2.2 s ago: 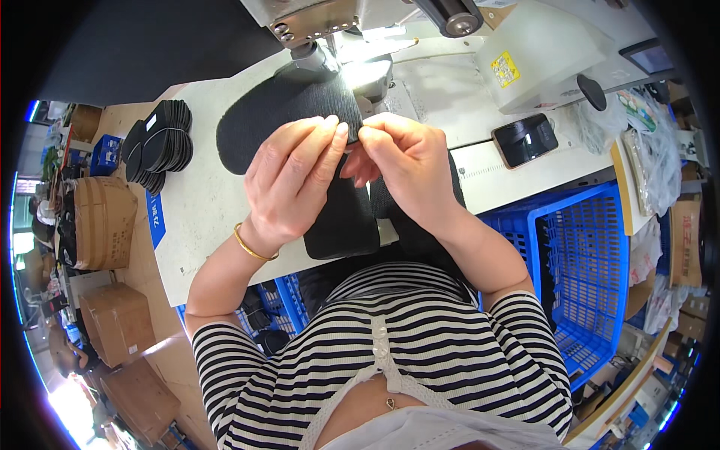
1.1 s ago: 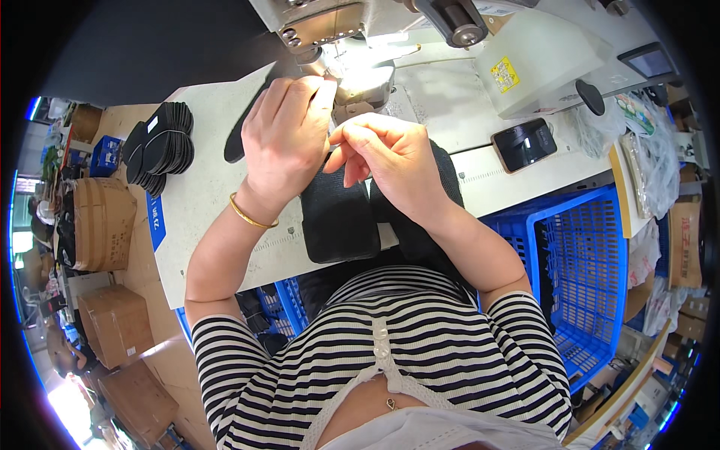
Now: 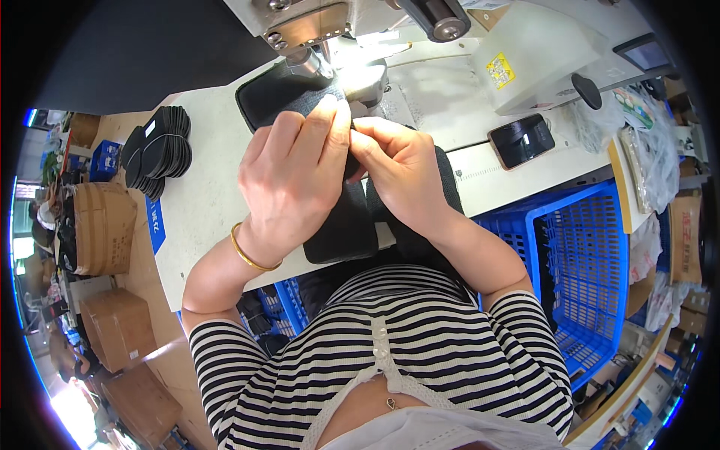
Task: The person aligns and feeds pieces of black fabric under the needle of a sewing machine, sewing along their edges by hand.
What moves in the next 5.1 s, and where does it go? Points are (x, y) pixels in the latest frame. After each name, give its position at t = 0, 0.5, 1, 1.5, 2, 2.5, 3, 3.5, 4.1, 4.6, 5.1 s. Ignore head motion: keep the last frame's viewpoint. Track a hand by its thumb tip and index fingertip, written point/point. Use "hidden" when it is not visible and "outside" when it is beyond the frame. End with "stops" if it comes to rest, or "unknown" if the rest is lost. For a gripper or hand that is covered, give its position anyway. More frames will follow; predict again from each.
smooth black fabric piece: (345, 227) (345, 227) (345, 227) (342, 213) (329, 225) (288, 182) (275, 129) (294, 104) (294, 93) (290, 89) (258, 78)
black mesh fabric piece: (442, 186) (442, 186) (386, 183) (377, 174) (373, 156) (330, 145) hidden hidden hidden hidden hidden
left hand: (326, 143)/(339, 110) (332, 137)/(329, 99) (273, 43)/(276, 34) (327, 210)/(294, 177) (310, 178)/(303, 156) (281, 156)/(270, 133) (283, 85)/(278, 70) (285, 61)/(277, 54) (307, 143)/(319, 113) (312, 146)/(325, 113) (317, 132)/(322, 93)
right hand: (350, 133)/(334, 136) (347, 130)/(338, 132) (397, 194)/(408, 148) (398, 177)/(394, 146) (369, 176)/(358, 164) (375, 194)/(370, 182) (364, 142)/(351, 152) (353, 122)/(339, 123) (345, 141)/(321, 130) (335, 137)/(308, 130) (328, 128)/(309, 95)

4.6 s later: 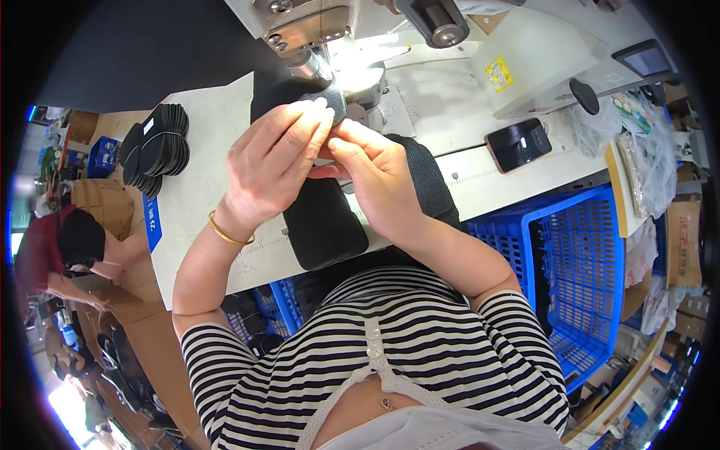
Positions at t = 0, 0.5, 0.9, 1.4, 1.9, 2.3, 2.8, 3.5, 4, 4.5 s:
smooth black fabric piece: (290, 93) (268, 82) (258, 90) (266, 102) (297, 128) (296, 129) (272, 100) (232, 112) (295, 97) (282, 90)
left hand: (310, 148)/(323, 115) (315, 133)/(320, 95) (317, 125)/(321, 97) (304, 150)/(323, 112) (317, 174)/(332, 153) (333, 183)/(347, 163) (313, 141)/(327, 118) (307, 111)/(320, 86) (269, 122)/(284, 75) (293, 139)/(321, 105)
right hand: (332, 139)/(306, 132) (325, 130)/(307, 96) (329, 133)/(311, 97) (324, 148)/(308, 122) (349, 167)/(336, 177) (357, 163)/(353, 182) (354, 121)/(341, 145) (350, 126)/(333, 139) (320, 133)/(311, 134) (312, 138)/(296, 136)

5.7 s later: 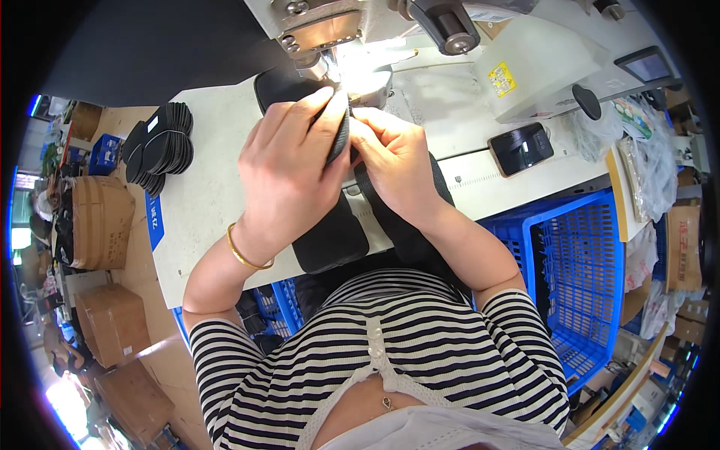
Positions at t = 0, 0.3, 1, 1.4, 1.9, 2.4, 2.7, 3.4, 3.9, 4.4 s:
smooth black fabric piece: (290, 89) (311, 120) hidden hidden hidden hidden hidden hidden hidden hidden
smooth black fabric piece: (334, 237) (334, 237) (327, 222) (313, 212) (299, 181) (301, 161) (300, 121) (312, 113) (308, 101) (288, 86)
black mesh fabric piece: (399, 228) (399, 228) (395, 178) (413, 168) (321, 151) hidden hidden hidden hidden hidden
left hand: (337, 140)/(338, 102) (252, 107)/(258, 92) (310, 166)/(283, 147) (305, 194)/(294, 167) (274, 174)/(267, 149) (285, 140)/(279, 115) (286, 74)/(284, 60) (308, 105)/(293, 80) (319, 154)/(332, 122) (312, 141)/(326, 103)
right hand: (350, 118)/(335, 128) (373, 128)/(348, 131) (401, 191)/(419, 153) (429, 158)/(439, 133) (378, 213)/(375, 206) (369, 194)/(362, 187) (360, 136)/(348, 134) (356, 129)/(347, 119) (345, 159)/(321, 134) (336, 145)/(315, 109)

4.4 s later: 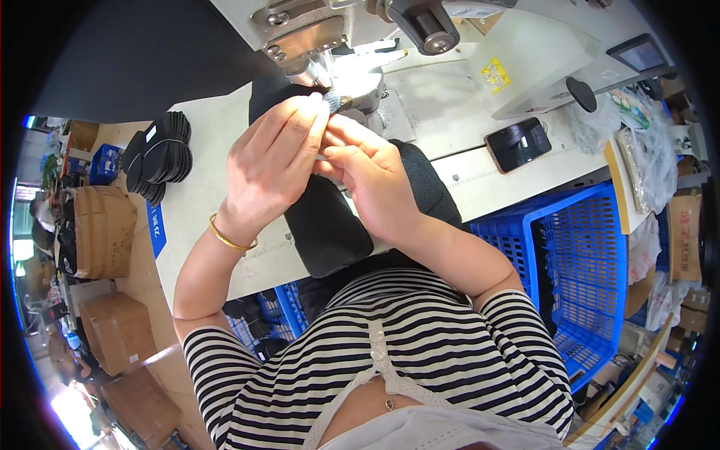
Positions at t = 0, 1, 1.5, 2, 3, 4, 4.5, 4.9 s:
smooth black fabric piece: (281, 92) (288, 108) (295, 134) (298, 129) (235, 112) (294, 108) (293, 119) (290, 114)
left hand: (308, 145)/(319, 107) (278, 114)/(292, 86) (306, 179)/(320, 158) (326, 181)/(339, 154) (306, 118)/(315, 91) (284, 127)/(280, 92) (314, 167)/(329, 134) (325, 163)/(338, 126)
right hand: (330, 148)/(309, 114) (333, 140)/(316, 109) (342, 172)/(326, 177) (352, 166)/(346, 182) (343, 131)/(328, 141) (350, 147)/(336, 157) (332, 167)/(325, 170) (343, 152)/(335, 168)

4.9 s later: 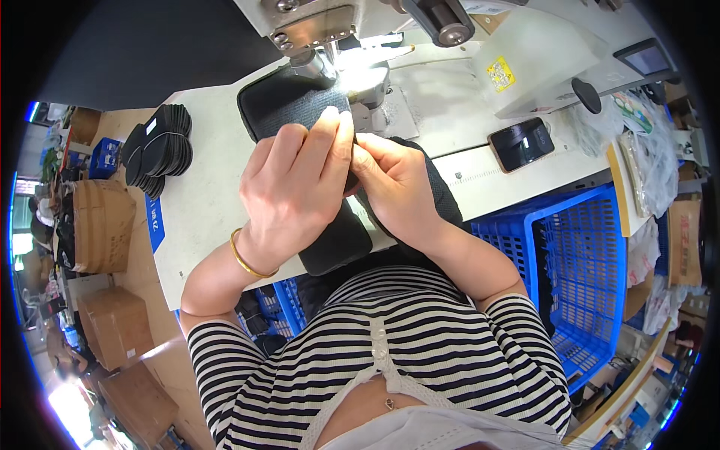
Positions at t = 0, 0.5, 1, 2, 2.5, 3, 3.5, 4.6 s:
smooth black fabric piece: (292, 108) (286, 89) (303, 122) hidden hidden hidden hidden hidden
smooth black fabric piece: (340, 244) (340, 244) (340, 244) (335, 219) (303, 195) (293, 176) (288, 116) (301, 95)
black mesh fabric piece: (440, 191) (440, 191) (382, 186) (391, 177) (337, 161) (323, 147) hidden hidden
left hand: (327, 159)/(341, 121) (315, 133)/(336, 99) (256, 98)/(262, 92) (315, 205)/(289, 171) (285, 171)/(274, 143) (269, 156)/(257, 132) (280, 65)/(270, 50) (311, 151)/(325, 118)
right hand: (346, 148)/(337, 164) (344, 127)/(337, 149) (391, 196)/(408, 151) (413, 164)/(421, 152) (367, 179)/(351, 173) (371, 200)/(367, 189) (361, 122)/(347, 136) (345, 151)/(317, 133)

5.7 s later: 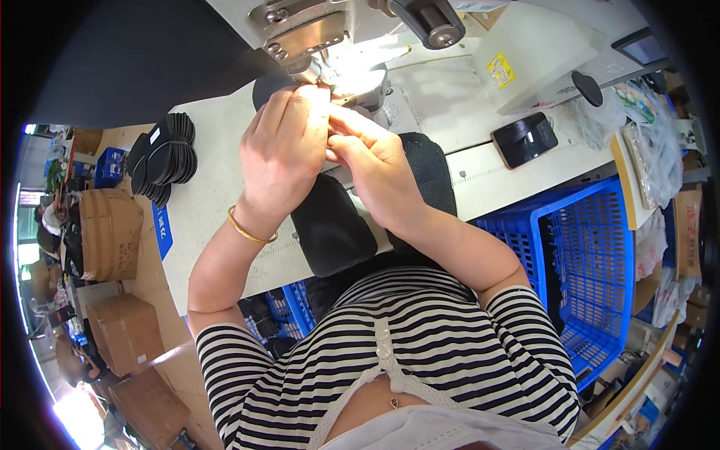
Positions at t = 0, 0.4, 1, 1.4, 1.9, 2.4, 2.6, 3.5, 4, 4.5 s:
smooth black fabric piece: (273, 90) (302, 102) (301, 135) (305, 131) (264, 111) (233, 115) (232, 114) (297, 128) (280, 101) (277, 99)
left hand: (319, 130)/(321, 102) (298, 141)/(312, 112) (329, 188)/(340, 166) (333, 176)/(342, 156) (317, 144)/(328, 118) (309, 112)/(318, 90) (309, 110)/(319, 88) (321, 174)/(334, 140) (330, 146)/(336, 111) (324, 141)/(340, 106)
right hand: (332, 140)/(309, 103) (335, 142)/(317, 116) (357, 169)/(346, 176) (367, 157)/(360, 167) (356, 113)/(344, 132) (361, 125)/(348, 138) (357, 135)/(343, 148) (348, 156)/(333, 150) (346, 137)/(333, 142) (346, 129)/(331, 133)

